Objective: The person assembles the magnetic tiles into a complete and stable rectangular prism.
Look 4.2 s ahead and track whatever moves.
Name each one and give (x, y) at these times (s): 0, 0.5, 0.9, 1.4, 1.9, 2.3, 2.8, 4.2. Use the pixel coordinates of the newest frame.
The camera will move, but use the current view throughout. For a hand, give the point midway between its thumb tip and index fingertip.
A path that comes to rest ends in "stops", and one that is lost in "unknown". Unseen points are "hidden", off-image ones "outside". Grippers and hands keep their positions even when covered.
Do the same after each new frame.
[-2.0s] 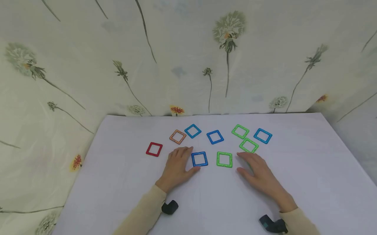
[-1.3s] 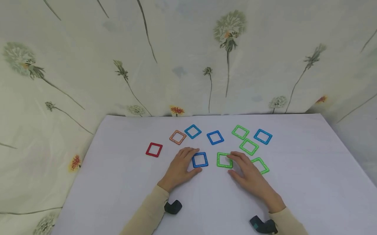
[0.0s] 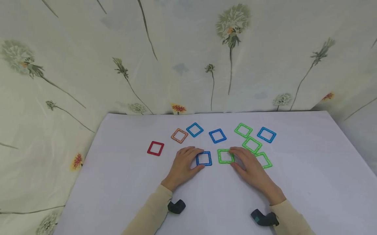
left hand: (211, 157) (213, 157) (215, 156) (216, 157) (216, 157) (217, 158) (216, 159) (193, 141)

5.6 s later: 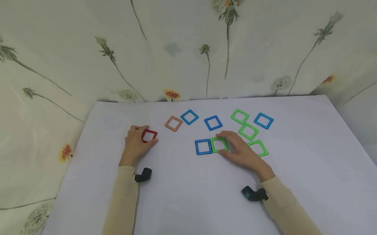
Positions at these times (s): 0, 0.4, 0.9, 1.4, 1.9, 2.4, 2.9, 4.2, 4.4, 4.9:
red square magnetic tile: (149, 136) (147, 135) (155, 129) (184, 140) (190, 146) stops
left hand: (161, 132) (159, 132) (166, 126) (194, 138) (200, 145) stops

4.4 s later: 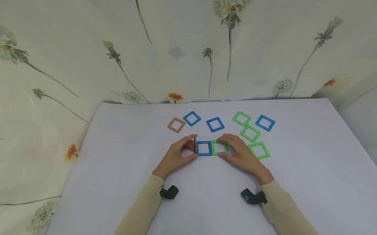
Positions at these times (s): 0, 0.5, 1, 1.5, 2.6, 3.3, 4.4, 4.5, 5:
left hand: (204, 145) (202, 145) (203, 145) (203, 145) (202, 150) stops

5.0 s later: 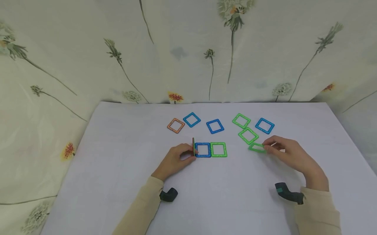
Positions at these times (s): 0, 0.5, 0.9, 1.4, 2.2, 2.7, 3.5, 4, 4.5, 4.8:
green square magnetic tile: (258, 148) (257, 137) (253, 136) (248, 136) (238, 138) (233, 137) (224, 136) (219, 137) (216, 137) (214, 138)
right hand: (268, 147) (268, 136) (267, 135) (260, 135) (249, 136) (244, 135) (234, 133) (229, 134) (225, 134) (223, 134)

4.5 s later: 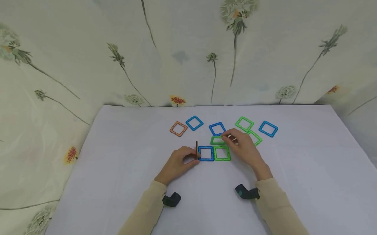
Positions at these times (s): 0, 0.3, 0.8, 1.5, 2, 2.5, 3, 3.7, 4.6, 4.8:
green square magnetic tile: (219, 140) (217, 141) (213, 141) (212, 143) (209, 143) (207, 143) (206, 141) stops
right hand: (228, 137) (226, 137) (223, 138) (221, 139) (218, 140) (217, 140) (217, 137) (220, 133) (226, 133) (226, 133)

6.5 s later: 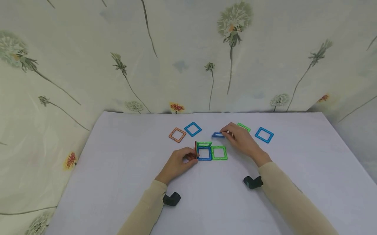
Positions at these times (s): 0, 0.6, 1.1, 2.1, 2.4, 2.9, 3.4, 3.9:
blue square magnetic tile: (219, 135) (220, 138) (220, 140) stops
right hand: (228, 133) (228, 135) (229, 137) (227, 139) (227, 139) (225, 140) (217, 142) (217, 140)

